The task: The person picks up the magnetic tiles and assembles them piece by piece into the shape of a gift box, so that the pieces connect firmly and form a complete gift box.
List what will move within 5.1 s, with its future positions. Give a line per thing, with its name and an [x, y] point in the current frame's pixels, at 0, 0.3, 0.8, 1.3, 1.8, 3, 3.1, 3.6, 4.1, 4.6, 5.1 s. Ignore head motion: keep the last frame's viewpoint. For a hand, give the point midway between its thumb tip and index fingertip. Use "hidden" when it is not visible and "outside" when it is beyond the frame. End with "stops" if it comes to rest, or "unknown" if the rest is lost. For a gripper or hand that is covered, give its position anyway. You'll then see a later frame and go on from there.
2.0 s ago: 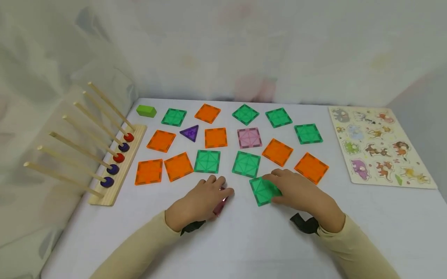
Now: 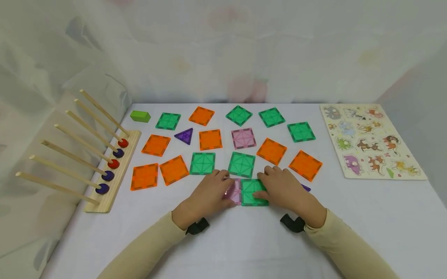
green square magnetic tile: [203, 164] [204, 163] [206, 162] [221, 165] [226, 166] [231, 154] stops
green square magnetic tile: [241, 165] [241, 164] [247, 162] [252, 164] [250, 165] [255, 160] stops
orange square magnetic tile: [272, 151] [272, 151] [272, 151] [272, 151] [272, 151] [272, 151] [272, 151] [278, 152] [278, 152] [279, 157] [277, 161]
purple triangular magnetic tile: [306, 188] [306, 188] [306, 188] [306, 188] [306, 188] [306, 188] [306, 188] [306, 188] [315, 187] [329, 184] [329, 184]
left hand: [230, 194] [210, 175] [210, 173] [224, 182] [226, 186] [237, 174] [248, 168] [279, 147] [278, 154] [280, 158] [278, 164]
right hand: [252, 188] [240, 183] [243, 179] [251, 180] [251, 188] [297, 163] [298, 163] [300, 170] [309, 198] [303, 163] [303, 163]

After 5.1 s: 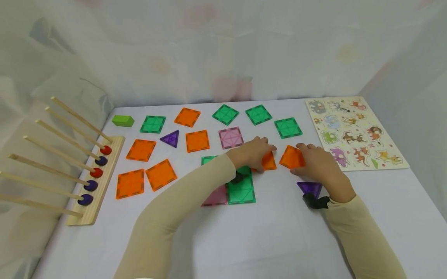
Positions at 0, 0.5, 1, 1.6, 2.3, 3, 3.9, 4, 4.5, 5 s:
orange square magnetic tile: [294, 159] [284, 164] [269, 185] stops
orange square magnetic tile: [161, 174] [161, 174] [161, 174] [161, 174] [161, 174] [163, 173] [191, 165] stops
left hand: [266, 162] [239, 161] [218, 176] [218, 174] [215, 170] [160, 177] [188, 168] [188, 166] [200, 141] [197, 137]
right hand: [290, 160] [281, 166] [266, 189] [259, 184] stops

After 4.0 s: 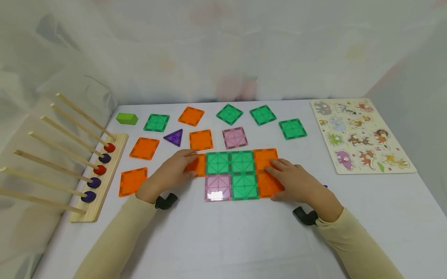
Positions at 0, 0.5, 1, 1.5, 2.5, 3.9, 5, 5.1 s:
orange square magnetic tile: [201, 139] [204, 139] [202, 138] [190, 150] [194, 189] stops
left hand: [192, 166] [203, 141] [201, 136] [190, 148] [193, 195] [224, 143] [233, 136] [233, 136]

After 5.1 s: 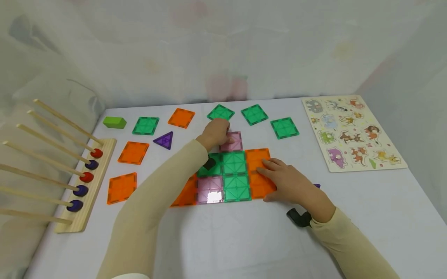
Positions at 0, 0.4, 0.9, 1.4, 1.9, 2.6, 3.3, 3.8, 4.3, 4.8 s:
green square magnetic tile: [221, 113] [221, 113] [222, 114] [223, 114] [209, 125] [207, 142] stops
left hand: [225, 137] [226, 138] [215, 119] [217, 118] [201, 124] [201, 143] [203, 143] [198, 146] [131, 175] [122, 186]

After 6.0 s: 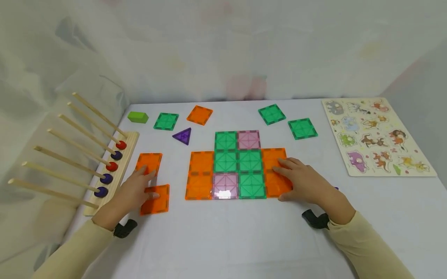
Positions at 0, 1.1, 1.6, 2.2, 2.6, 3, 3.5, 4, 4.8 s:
orange square magnetic tile: [155, 199] [198, 262] [220, 257] [254, 222] [254, 213] stops
orange square magnetic tile: [148, 164] [151, 210] [151, 207] [199, 235] [219, 220] [225, 214] stops
left hand: [151, 184] [181, 233] [149, 212] [196, 237] [214, 223] [220, 218] [222, 219] [218, 204] [179, 166]

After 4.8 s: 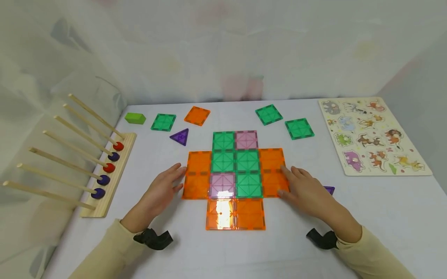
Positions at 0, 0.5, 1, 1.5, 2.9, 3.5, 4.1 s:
orange square magnetic tile: [199, 162] [199, 159] [202, 157] [203, 156] [208, 152] stops
orange square magnetic tile: [196, 186] [197, 184] [199, 182] [202, 181] [206, 177] stops
orange square magnetic tile: [251, 214] [251, 214] [251, 214] [252, 205] [242, 194] [250, 192] [250, 192]
orange square magnetic tile: [221, 214] [221, 214] [221, 214] [220, 214] [222, 192] stops
left hand: [177, 167] [177, 168] [186, 169] [191, 171] [208, 176] stops
right hand: [276, 180] [274, 182] [223, 234] [218, 220] [225, 189] [274, 163] [278, 157]

